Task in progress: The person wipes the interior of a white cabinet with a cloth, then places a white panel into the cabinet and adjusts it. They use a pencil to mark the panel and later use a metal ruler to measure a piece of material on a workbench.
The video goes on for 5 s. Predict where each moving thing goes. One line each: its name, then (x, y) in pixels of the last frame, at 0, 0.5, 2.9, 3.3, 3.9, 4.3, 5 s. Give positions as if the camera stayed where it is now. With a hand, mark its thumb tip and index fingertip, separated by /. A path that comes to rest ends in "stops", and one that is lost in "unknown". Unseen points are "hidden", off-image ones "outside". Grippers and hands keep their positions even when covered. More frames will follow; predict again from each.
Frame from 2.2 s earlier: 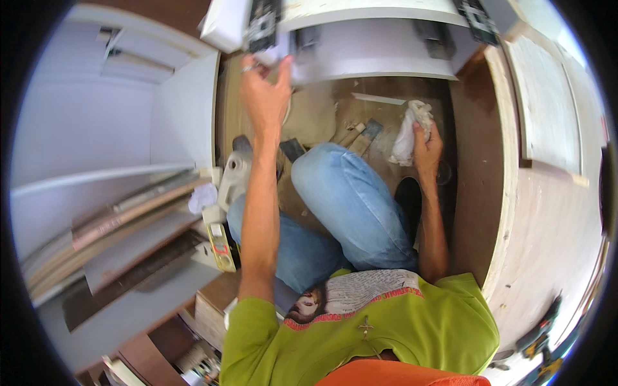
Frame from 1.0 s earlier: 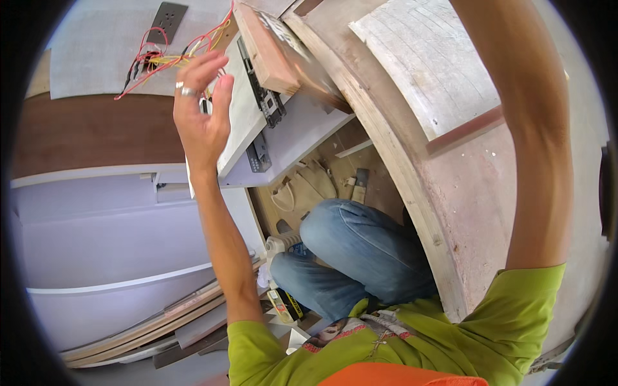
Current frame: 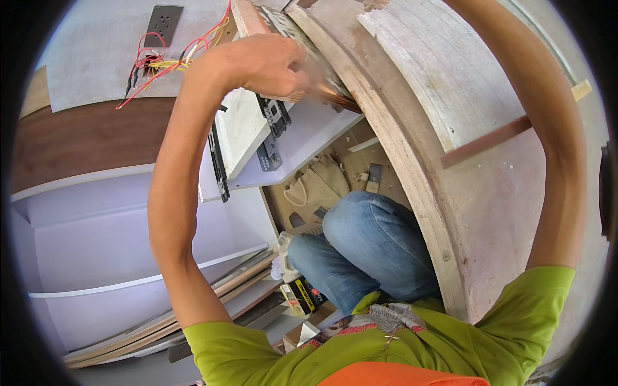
crumpled white cloth: hidden (376, 8) hidden hidden hidden outside (232, 132)
left hand: (292, 79)/(297, 77) (307, 80)/(298, 70) (240, 26)/(244, 14) (279, 13)/(291, 9) (214, 148)/(205, 132) (247, 206)/(236, 200) (306, 209)/(308, 202)

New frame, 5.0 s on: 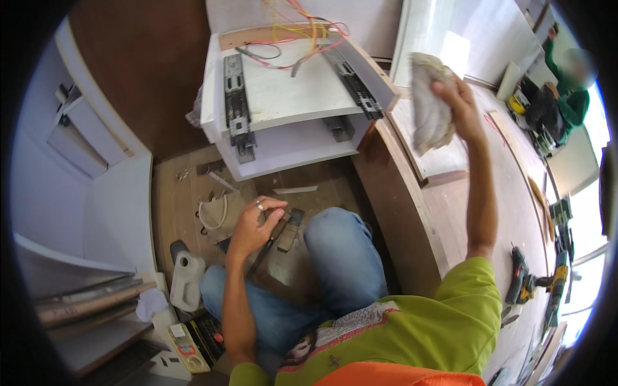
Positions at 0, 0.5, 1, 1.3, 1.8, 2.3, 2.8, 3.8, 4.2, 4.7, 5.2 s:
crumpled white cloth: (431, 101) (489, 175) stops
white laminate sheet with grey back: (423, 31) (423, 31) (423, 31) (429, 25) (426, 26) (430, 30) (445, 31) (461, 36) (448, 27) (421, 14) (421, 42)
left hand: (282, 212)/(285, 205) (288, 206)/(291, 202) (311, 203)/(314, 197) (292, 223)/(293, 217) (297, 223)/(299, 217) (293, 221)/(296, 216) (295, 221)/(296, 215) (299, 224)/(300, 218) (297, 224)/(298, 218) (302, 223)/(304, 217) (392, 155)/(394, 148)
right hand: (433, 85)/(423, 74) (488, 164)/(487, 160) (405, 36)/(413, 37) (394, 33)/(408, 32) (393, 35)/(405, 32) (403, 37)/(406, 35) (431, 44)/(437, 40) (461, 57)/(468, 46) (437, 20)/(442, 6) outside outside

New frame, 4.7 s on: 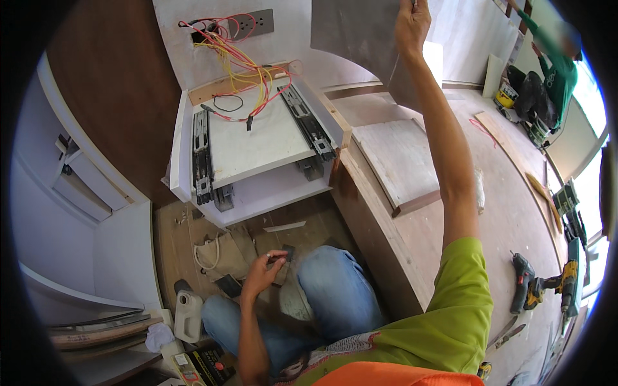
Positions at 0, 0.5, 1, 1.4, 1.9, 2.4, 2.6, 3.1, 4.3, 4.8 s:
white laminate sheet with grey back: (367, 34) (373, 63) (394, 51) (390, 67) (366, 58) (387, 48) (406, 21) (420, 9) (556, 203) (520, 199)
left hand: (283, 259)/(286, 254) (348, 192)/(352, 184) (401, 129)/(391, 113) (422, 125)/(415, 112) (388, 129)/(388, 113) (406, 119)/(402, 108) (419, 122)/(412, 112) (372, 110)/(388, 121) unknown
right hand: outside outside outside (368, 69)/(366, 58) (368, 69)/(365, 60) (392, 42)/(391, 37) (436, 14)/(435, 11) (472, 0)/outside (594, 208)/(594, 212) (560, 238)/(558, 237)

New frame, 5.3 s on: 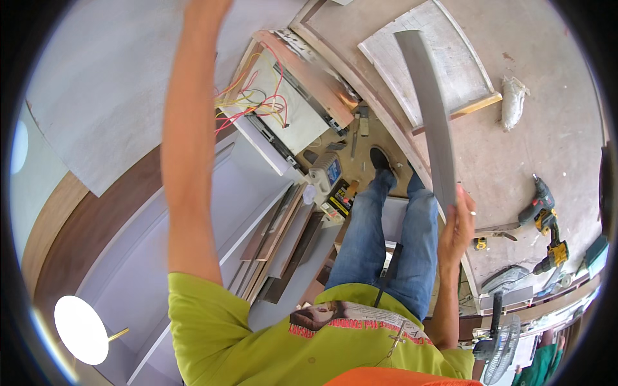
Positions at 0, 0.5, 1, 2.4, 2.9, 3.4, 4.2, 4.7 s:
white laminate sheet with grey back: (433, 111) (349, 138) (353, 121) (343, 93) (339, 88) (334, 88) stops
right hand: (451, 207)/(456, 187) (370, 194)/(355, 165) (401, 181)/(415, 170) (402, 155)/(405, 153) (398, 145)/(395, 146) (393, 143)/(388, 145) stops

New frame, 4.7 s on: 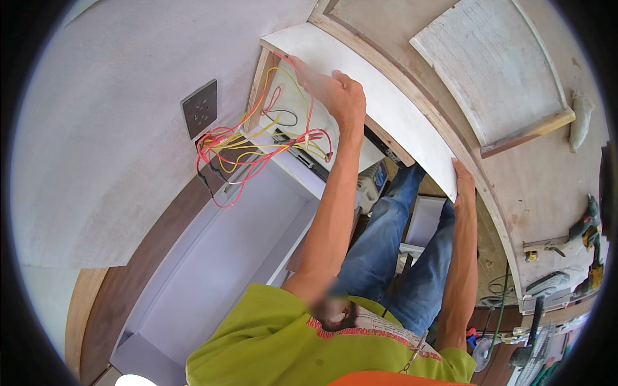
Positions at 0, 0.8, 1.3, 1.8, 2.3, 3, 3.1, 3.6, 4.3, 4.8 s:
white laminate sheet with grey back: (379, 96) (384, 102) (385, 93) (385, 102) (379, 86) (372, 47) (380, 36) (356, 42) (340, 44) (382, 98)
left hand: (338, 73)/(291, 61) (329, 65)/(286, 53) (325, 54)/(279, 38) (318, 50)/(271, 33) (307, 32)/(266, 17) (264, 2)/outside outside (259, 12)/(260, 4) (310, 38)/(295, 41) (314, 38)/(288, 40)
right hand: (453, 158)/(447, 158) (447, 151)/(442, 147) (449, 140)/(442, 137) (453, 156)/(444, 146) (433, 131)/(439, 120) (410, 100)/(419, 90) (408, 92)/(415, 79) (416, 86)/(412, 71) (424, 111)/(427, 109) (442, 163)/(442, 158)

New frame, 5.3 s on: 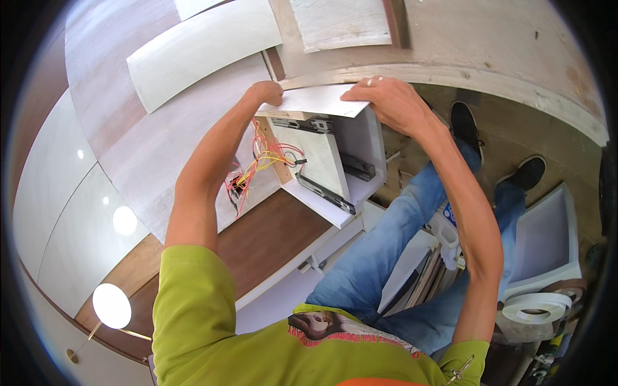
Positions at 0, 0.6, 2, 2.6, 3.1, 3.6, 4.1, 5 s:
white laminate sheet with grey back: (314, 100) (326, 105) (330, 106) (330, 110) (329, 111) (319, 107) (342, 124) (427, 56)
left hand: (277, 99)/(274, 99) (292, 97)/(294, 96) (306, 98)/(307, 95) (312, 100)/(304, 96) (309, 99)/(298, 97) (297, 118)/(305, 98) (322, 144)/(342, 123) (281, 46)/(302, 27)
right hand: (373, 98)/(350, 97) (380, 101)/(351, 99) (385, 117)/(368, 100) (383, 118)/(366, 103) (372, 120)/(356, 103) (379, 133)/(361, 116) (473, 198)/(481, 142) (572, 187)/(542, 169)

